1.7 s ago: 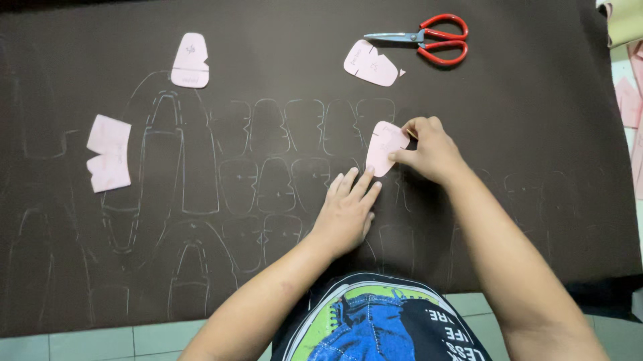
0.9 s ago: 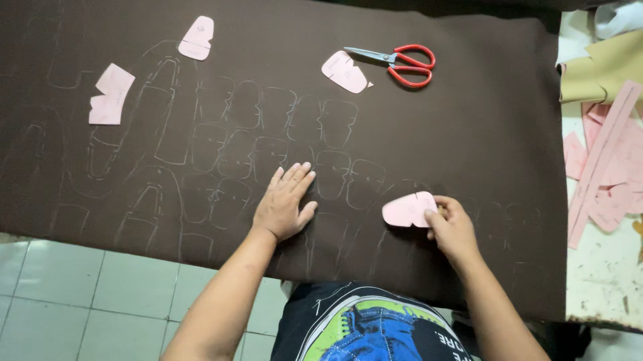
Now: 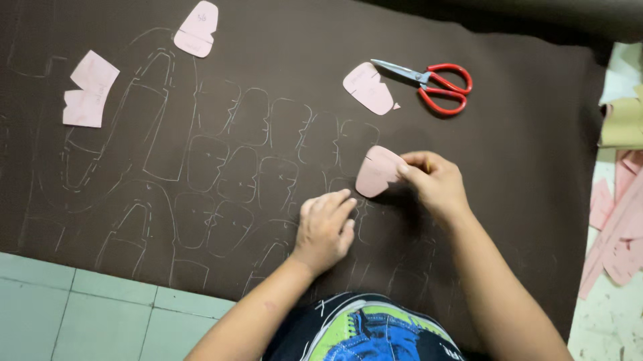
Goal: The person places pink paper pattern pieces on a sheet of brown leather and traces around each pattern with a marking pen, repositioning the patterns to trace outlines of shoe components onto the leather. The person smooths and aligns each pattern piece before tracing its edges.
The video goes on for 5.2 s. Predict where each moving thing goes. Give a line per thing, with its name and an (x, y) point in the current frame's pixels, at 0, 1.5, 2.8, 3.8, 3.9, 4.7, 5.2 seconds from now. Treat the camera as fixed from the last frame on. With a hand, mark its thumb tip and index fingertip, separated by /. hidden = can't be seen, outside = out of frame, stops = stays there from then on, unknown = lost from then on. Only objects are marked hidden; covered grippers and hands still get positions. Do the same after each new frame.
thin gold marking pen: hidden hidden (405, 192) (405, 194) (405, 195) (372, 175) (375, 167)
left hand: (351, 224)/(353, 200) (358, 187)/(358, 175) (356, 188)/(356, 175) (356, 188)/(356, 175) (357, 187)/(356, 175) (381, 216)/(370, 186) (384, 217)/(379, 198)
right hand: (403, 168)/(401, 165) (389, 197)/(395, 174) (387, 195)/(394, 175) (385, 197)/(394, 176) (385, 196)/(394, 176) (376, 174)/(375, 173) (372, 168)/(373, 167)

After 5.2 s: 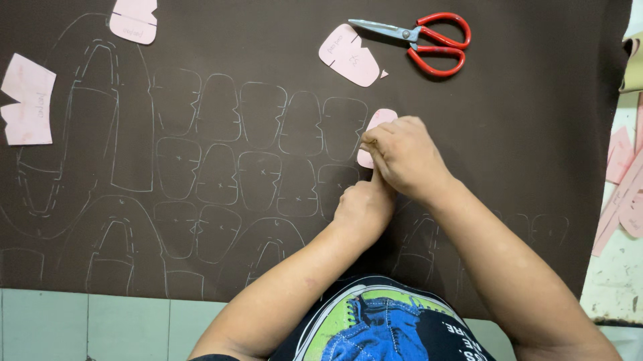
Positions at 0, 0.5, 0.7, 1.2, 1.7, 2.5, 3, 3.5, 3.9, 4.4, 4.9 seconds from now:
pink notched paper pattern piece: (377, 137) (377, 138) (376, 140) (379, 138) (377, 139) (377, 139) (377, 138) (377, 139) (377, 139) (378, 140) (392, 127)
thin gold marking pen: (369, 143) (368, 144) (373, 123) (393, 110) (408, 140) (409, 161) (398, 156) (403, 169) (374, 172) (405, 151) (430, 155)
left hand: (384, 192)/(377, 172) (384, 194)/(380, 174) (383, 189)/(381, 159) (383, 179)/(383, 150) (379, 182)/(380, 153) (372, 181)/(378, 152) (368, 181)/(378, 153) (359, 161)/(376, 160) (356, 158)/(371, 155) (361, 165)/(369, 155) (355, 168)/(355, 139)
right hand: (365, 146)/(366, 144) (368, 144)/(367, 141) (372, 127)/(371, 125) (394, 113)/(394, 111) (405, 143)/(405, 138) (405, 164)/(406, 159) (396, 160)/(399, 155) (398, 174)/(401, 168) (370, 177)/(374, 170) (401, 149)/(398, 150) (406, 133)/(403, 123)

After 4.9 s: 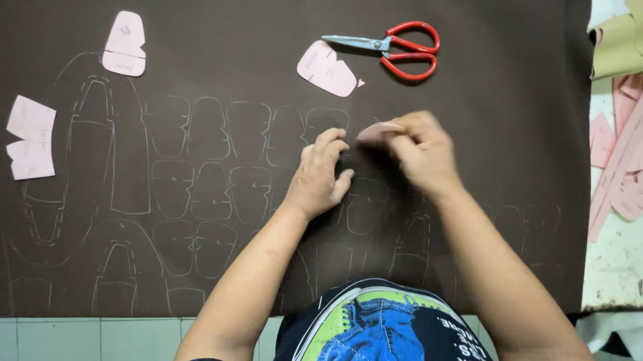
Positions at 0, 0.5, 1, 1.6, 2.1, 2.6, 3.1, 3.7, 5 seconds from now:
pink notched paper pattern piece: (380, 132) (414, 155) (391, 156) (390, 153) (388, 153) (387, 152) (387, 153) (388, 152) (394, 150)
thin gold marking pen: (420, 156) (442, 157) (422, 150) (425, 147) (421, 145) (417, 144) (414, 148) (423, 139) (395, 143)
left hand: (349, 175)/(345, 147) (352, 167)/(359, 145) (364, 171)/(374, 150) (354, 166)/(365, 147) (353, 172)/(370, 149) (352, 170)/(366, 148) (375, 178)/(369, 147) (374, 183)/(384, 169) (407, 198)/(405, 175)
right hand: (394, 137)/(390, 128) (417, 166)/(440, 151) (399, 163)/(414, 136) (399, 156)/(415, 137) (398, 157)/(411, 137) (397, 157)/(412, 137) (397, 159)/(410, 139) (414, 137)/(413, 132) (393, 146)/(393, 143)

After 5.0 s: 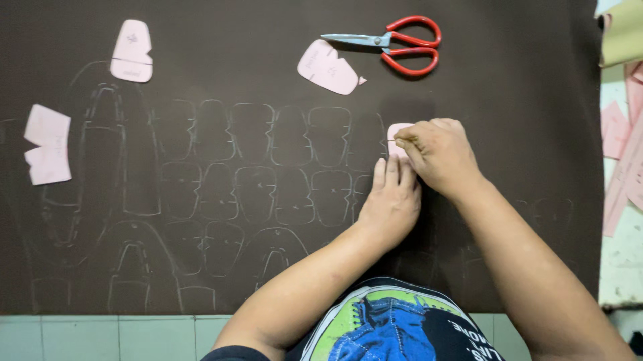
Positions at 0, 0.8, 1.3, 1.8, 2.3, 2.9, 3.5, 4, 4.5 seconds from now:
pink notched paper pattern piece: (400, 146) (401, 148) (404, 148) (405, 149) (404, 148) (403, 149) (403, 150) (404, 149) (414, 146)
thin gold marking pen: (401, 139) (398, 138) (411, 117) (438, 142) (439, 145) (430, 157) (412, 187) (421, 170) (472, 158)
left hand: (415, 195)/(412, 171) (414, 193)/(411, 177) (411, 192)/(408, 178) (409, 192)/(404, 180) (394, 183)/(402, 171) (389, 179)/(403, 171) (388, 177)/(402, 171) (377, 172)/(400, 160) (298, 159)/(302, 144)
right hand: (399, 142)/(399, 139) (399, 133)/(397, 129) (408, 120)/(410, 119) (433, 143)/(433, 140) (433, 146)/(433, 142) (426, 161)/(426, 154) (406, 191)/(409, 185) (411, 168)/(413, 167) (466, 163)/(469, 156)

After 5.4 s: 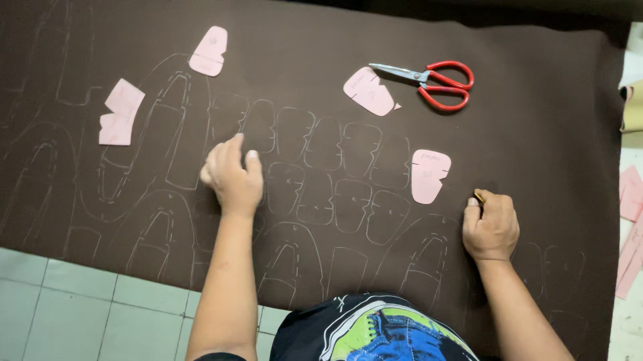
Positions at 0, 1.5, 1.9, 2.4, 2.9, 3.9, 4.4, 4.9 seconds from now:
pink notched paper pattern piece: (429, 175) (410, 172) (408, 171) (408, 178) (450, 182) (443, 187) stops
thin gold marking pen: (479, 197) (433, 161) (422, 158) (420, 156) (447, 206) (458, 203) (458, 206) (455, 210)
left hand: (253, 156)/(240, 137) (394, 200)/(397, 169) (390, 200)/(395, 170) (389, 202)/(395, 166) (391, 204)/(399, 178) (410, 206)/(414, 192) stops
right hand: (472, 203)/(477, 193) (423, 166)/(433, 141) (408, 165)/(423, 145) (402, 172)/(425, 146) (442, 211)/(445, 202) (443, 217)/(451, 195) stops

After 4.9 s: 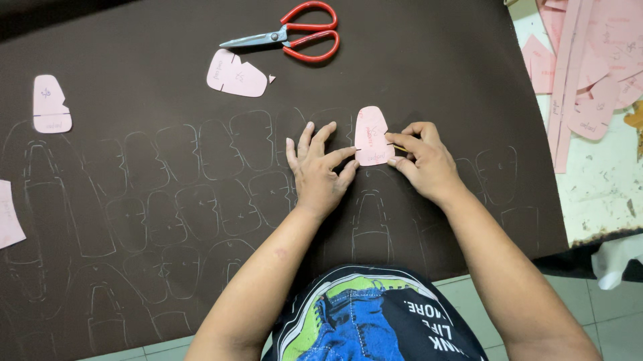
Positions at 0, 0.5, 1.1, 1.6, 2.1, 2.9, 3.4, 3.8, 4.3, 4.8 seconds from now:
thin gold marking pen: (401, 148) (401, 146) (400, 151) (382, 151) (362, 152) (367, 116) (373, 113) (390, 107) (407, 133) (411, 141)
left hand: (355, 167)/(355, 153) (356, 166)/(355, 152) (354, 165)/(353, 151) (388, 182)/(367, 154) (390, 188)/(384, 183) (388, 179)/(382, 153) (388, 175)/(386, 147) (387, 173)/(383, 147) (385, 174)/(383, 148) (379, 168)/(383, 142)
right hand: (391, 163)/(389, 137) (390, 163)/(392, 138) (390, 164)/(391, 139) (373, 139)/(372, 139) (361, 154)/(362, 149) (361, 120)/(365, 120) (368, 116)/(370, 115) (385, 108)/(385, 105) (399, 134)/(400, 132) (403, 140)/(404, 138)

